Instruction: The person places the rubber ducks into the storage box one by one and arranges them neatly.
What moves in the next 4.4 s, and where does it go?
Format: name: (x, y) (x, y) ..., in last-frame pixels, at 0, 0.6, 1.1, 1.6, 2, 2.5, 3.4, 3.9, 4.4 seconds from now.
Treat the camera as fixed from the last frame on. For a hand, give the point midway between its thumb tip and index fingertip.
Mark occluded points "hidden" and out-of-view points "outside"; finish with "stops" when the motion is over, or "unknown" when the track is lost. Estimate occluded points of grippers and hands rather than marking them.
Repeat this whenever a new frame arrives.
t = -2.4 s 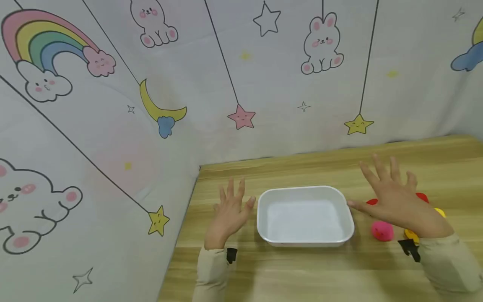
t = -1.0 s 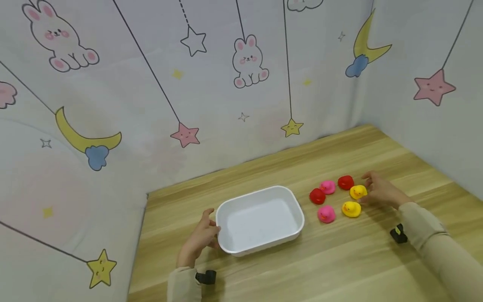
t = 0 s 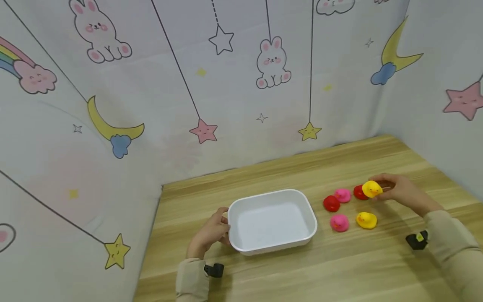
yellow rubber duck: (372, 189) (327, 177) (299, 173) (267, 181) (247, 190) (242, 214) (246, 222) stops
right hand: (363, 188) (321, 177) (293, 173) (263, 182) (243, 191) (238, 213) (245, 221) (251, 208) (276, 184)

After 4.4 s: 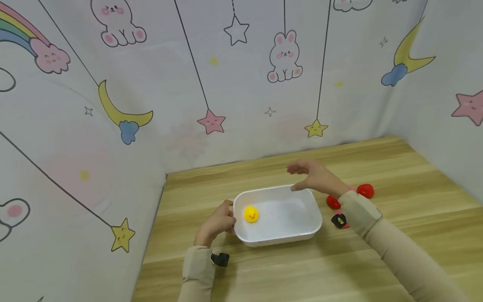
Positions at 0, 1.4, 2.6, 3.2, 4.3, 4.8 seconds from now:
red rubber duck: (365, 190) (365, 190) (361, 175) (345, 169) (287, 177) (271, 193)
right hand: (284, 178) (363, 180) (353, 175) (339, 169) (282, 175) (264, 191)

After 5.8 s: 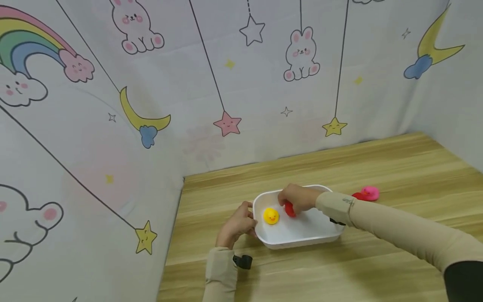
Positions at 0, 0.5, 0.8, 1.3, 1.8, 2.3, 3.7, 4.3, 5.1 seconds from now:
yellow rubber duck: (399, 218) (399, 218) (399, 218) (399, 218) (399, 218) (399, 218) (399, 214) (388, 196) (360, 184)
right hand: (283, 209) (285, 211) (284, 205) (318, 186) (356, 185) (376, 189) (384, 213) (376, 193) (350, 179)

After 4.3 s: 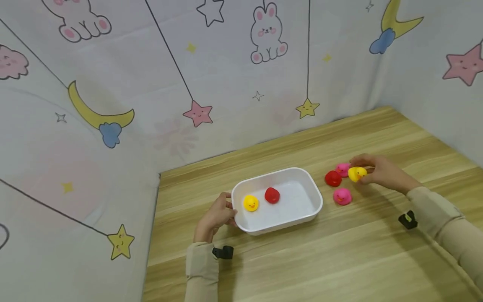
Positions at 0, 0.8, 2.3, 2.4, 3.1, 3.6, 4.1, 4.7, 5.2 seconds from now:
yellow rubber duck: (357, 174) (330, 166) (289, 183) (290, 186) (292, 189) stops
right hand: (346, 173) (321, 162) (282, 186) (283, 189) (285, 191) (292, 178) (311, 168) (330, 166) (335, 166)

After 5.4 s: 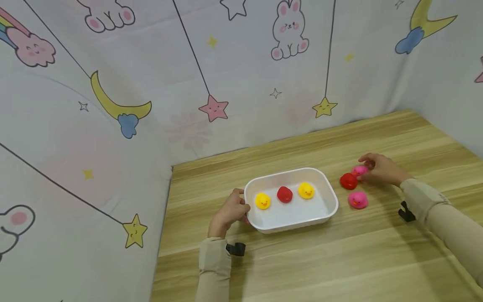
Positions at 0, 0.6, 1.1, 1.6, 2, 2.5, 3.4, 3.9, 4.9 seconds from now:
pink rubber duck: (360, 172) (359, 170) (358, 170) (351, 163) (338, 159) (320, 161) (283, 173) (265, 192) (263, 215)
right hand: (351, 169) (351, 168) (349, 171) (342, 161) (332, 157) (313, 159) (277, 174) (258, 194) (260, 214)

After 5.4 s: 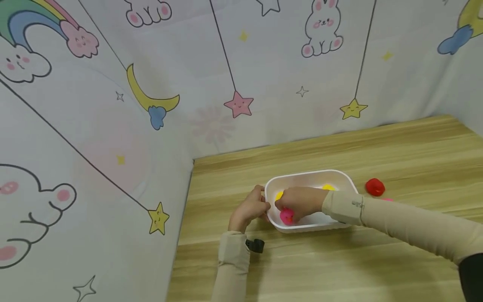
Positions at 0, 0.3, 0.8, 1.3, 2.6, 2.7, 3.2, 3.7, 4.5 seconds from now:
red rubber duck: (375, 187) (375, 187) (375, 187) (375, 187) (372, 185) (372, 184) (369, 179) (362, 174) (323, 186)
right hand: (283, 216) (283, 211) (301, 190) (337, 172) (363, 185) (363, 184) (359, 179) (353, 175) (316, 186)

